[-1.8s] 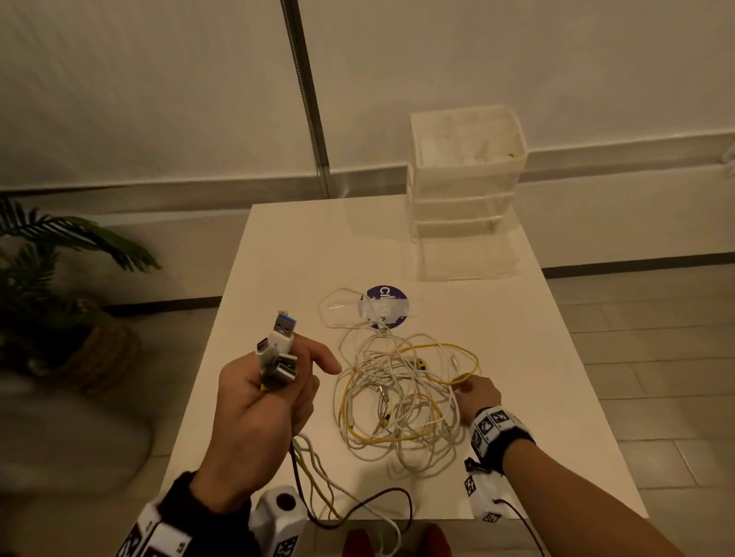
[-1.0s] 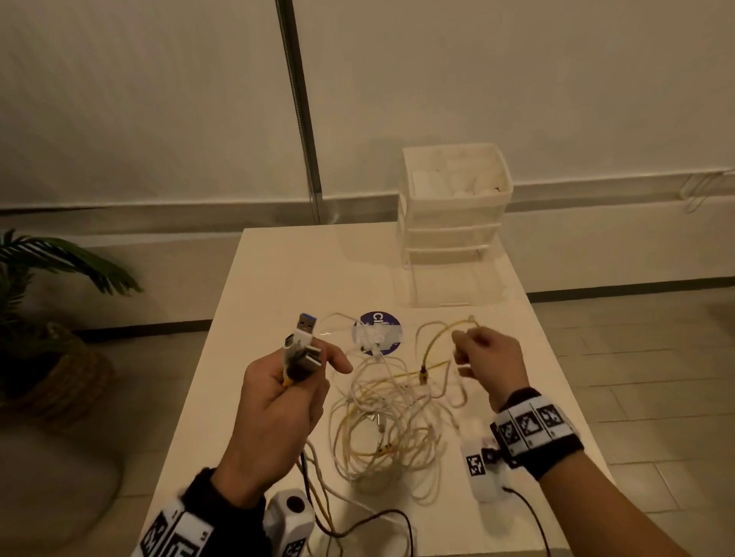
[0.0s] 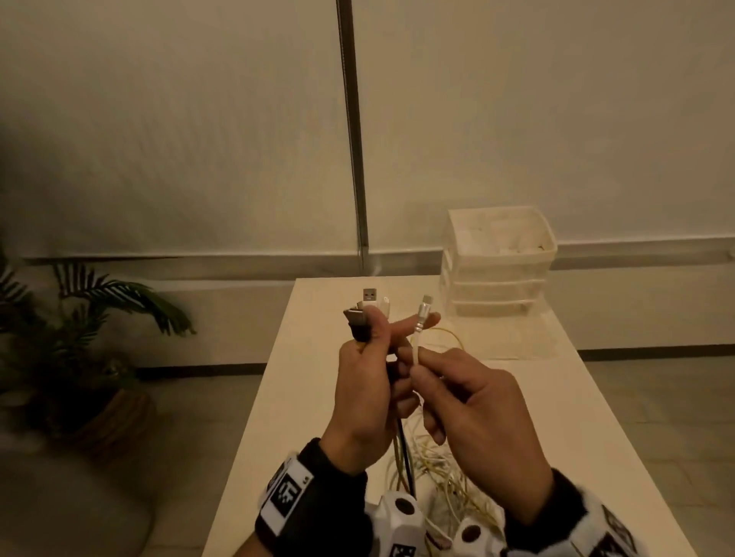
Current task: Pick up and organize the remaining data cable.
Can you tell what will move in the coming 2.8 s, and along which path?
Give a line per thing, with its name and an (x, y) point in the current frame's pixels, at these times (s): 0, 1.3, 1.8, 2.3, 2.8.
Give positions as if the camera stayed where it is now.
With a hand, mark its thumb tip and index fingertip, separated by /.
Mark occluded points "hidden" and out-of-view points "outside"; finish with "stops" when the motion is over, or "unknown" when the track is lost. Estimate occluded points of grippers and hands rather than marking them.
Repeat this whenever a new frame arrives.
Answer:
bundle of data cables: (365, 322) (444, 362) (289, 251) (466, 377) (401, 276)
white data cable: (417, 350) (479, 381) (412, 331) (482, 420) (463, 339)
left hand: (377, 310)/(437, 318) (431, 375)/(447, 387) (324, 238)/(331, 250) (449, 383)/(460, 385) (403, 298)/(432, 308)
right hand: (415, 372)/(397, 352) (478, 343)/(481, 378) (461, 387)/(465, 413) (460, 393)/(457, 400) (466, 423)/(468, 433)

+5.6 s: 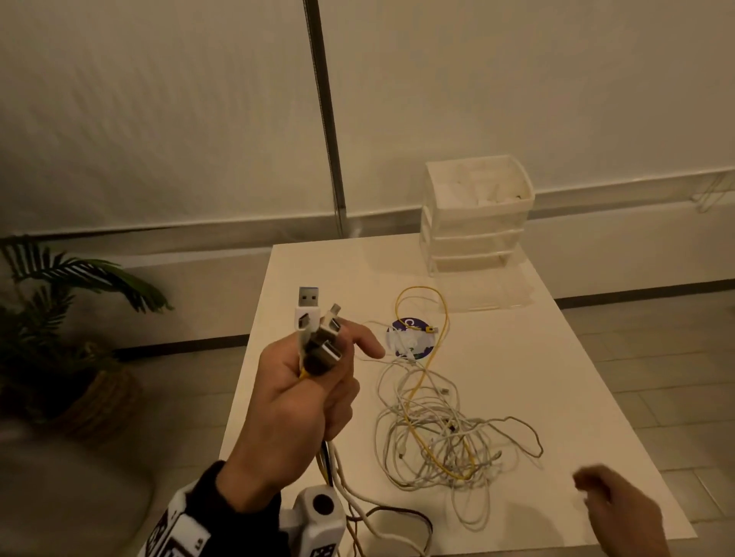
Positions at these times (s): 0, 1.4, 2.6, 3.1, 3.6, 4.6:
bundle of data cables: hidden (303, 282) (192, 241) (428, 324) (343, 242) (314, 211)
thin white data cable: (431, 436) (433, 246) (380, 369) (433, 399) (425, 298) (414, 282)

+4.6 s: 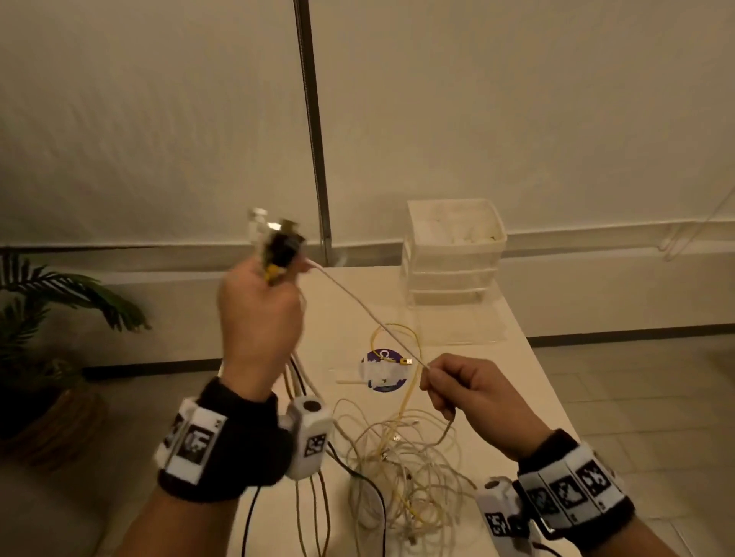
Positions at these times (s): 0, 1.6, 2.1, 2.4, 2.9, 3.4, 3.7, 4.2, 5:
bundle of data cables: (277, 246) hidden hidden hidden (296, 344) (265, 347) (271, 336) (301, 316) (307, 315)
yellow data cable: (400, 419) (400, 419) (400, 419) (400, 419) (400, 419) (400, 419) (400, 419) (405, 404) (431, 366)

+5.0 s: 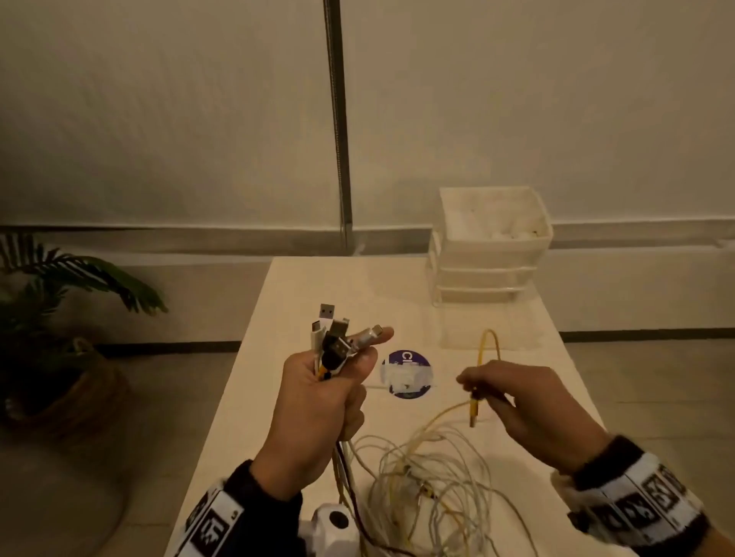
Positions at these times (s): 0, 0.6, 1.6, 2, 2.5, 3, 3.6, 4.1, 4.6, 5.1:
bundle of data cables: (333, 347) (357, 375) (87, 332) (439, 419) (206, 280) (440, 398) hidden hidden hidden (298, 517)
yellow data cable: (473, 396) (518, 426) (381, 443) (494, 492) (383, 332) (462, 461) hidden hidden hidden outside
left hand: (371, 354)/(390, 329) (393, 371)/(446, 377) (155, 291)/(196, 367) (429, 427)/(453, 460) (257, 277)/(260, 271) (410, 410)/(455, 402) unknown
right hand: (482, 396)/(458, 382) (522, 414)/(482, 418) (494, 474)/(512, 511) (470, 398)/(479, 441) (475, 411)/(469, 437) (463, 407)/(446, 432) unknown

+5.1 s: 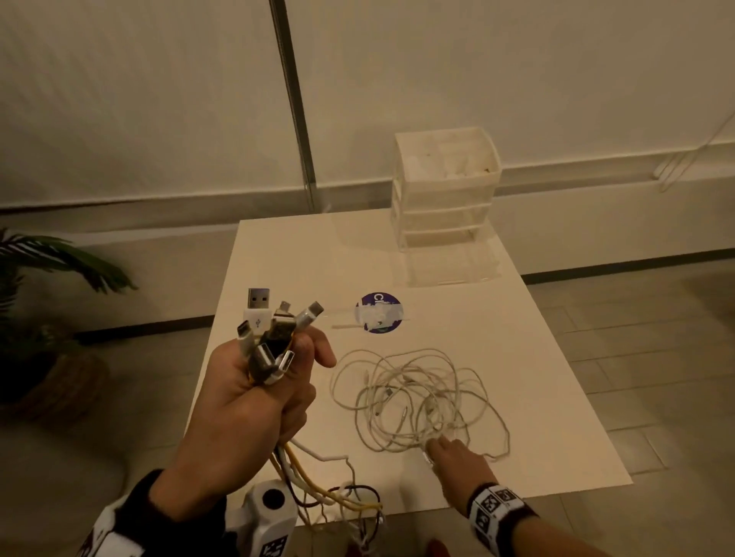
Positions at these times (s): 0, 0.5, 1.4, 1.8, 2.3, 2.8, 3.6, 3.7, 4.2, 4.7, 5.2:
bundle of data cables: (271, 342) (310, 326) (319, 254) (326, 234) (314, 217) (290, 213) (247, 191) (253, 210) (378, 228) (243, 180) (341, 220)
yellow data cable: (310, 485) (342, 472) (357, 391) (377, 373) (380, 370) (315, 391) (321, 380) (320, 390) (357, 403) (328, 392) (348, 404)
long white USB cable: (436, 419) (442, 384) (452, 293) (396, 237) (372, 279) (400, 282) (383, 239) (385, 241) (436, 312) (400, 231) (405, 254)
left hand: (306, 345)/(326, 366) (346, 325)/(360, 350) (348, 247)/(374, 252) (353, 219)/(387, 210) (350, 207)/(379, 245) (320, 226)/(333, 239) (279, 188)/(279, 214) (290, 205)/(290, 217) (361, 242)/(387, 249) (266, 184)/(269, 161) (327, 238)/(350, 245)
right hand: (439, 468)/(430, 446) (441, 385)/(436, 379) (451, 254)/(442, 262) (398, 247)/(386, 234) (367, 277)/(355, 270) (421, 276)/(429, 305) (441, 280)/(436, 301) (442, 266)/(437, 287) (412, 259)/(405, 284) (425, 280)/(421, 301) (415, 262)/(403, 289)

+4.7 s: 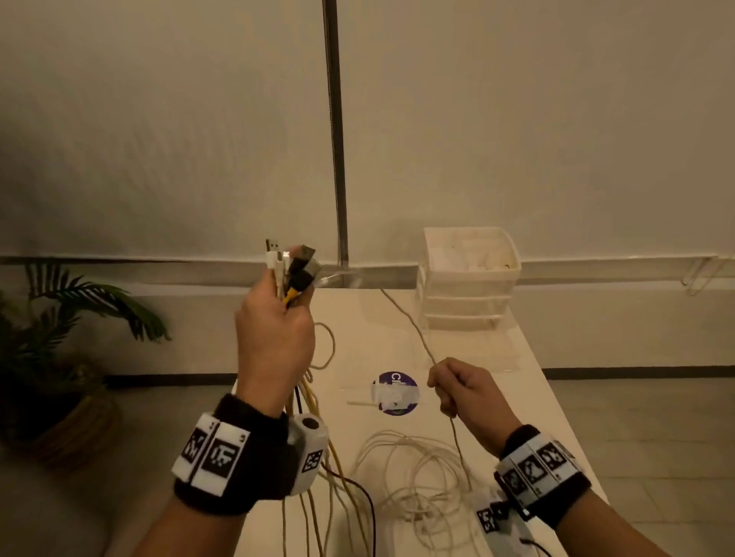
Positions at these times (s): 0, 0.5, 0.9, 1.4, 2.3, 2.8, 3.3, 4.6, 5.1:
bundle of data cables: (294, 274) (367, 311) (245, 259) (411, 392) hidden hidden hidden (155, 305) (230, 342)
yellow data cable: (338, 471) (354, 487) (325, 456) hidden hidden hidden hidden (254, 528) (312, 529)
long white USB cable: (416, 328) (415, 350) (373, 360) (450, 399) hidden hidden hidden (279, 531) (329, 512)
left hand: (311, 278)/(316, 263) (353, 324)/(373, 333) (269, 267)/(280, 276) (408, 403)/(421, 419) unknown
right hand: (439, 370)/(434, 389) (428, 355)/(415, 379) (464, 446)/(462, 467) (461, 398)/(451, 423) unknown

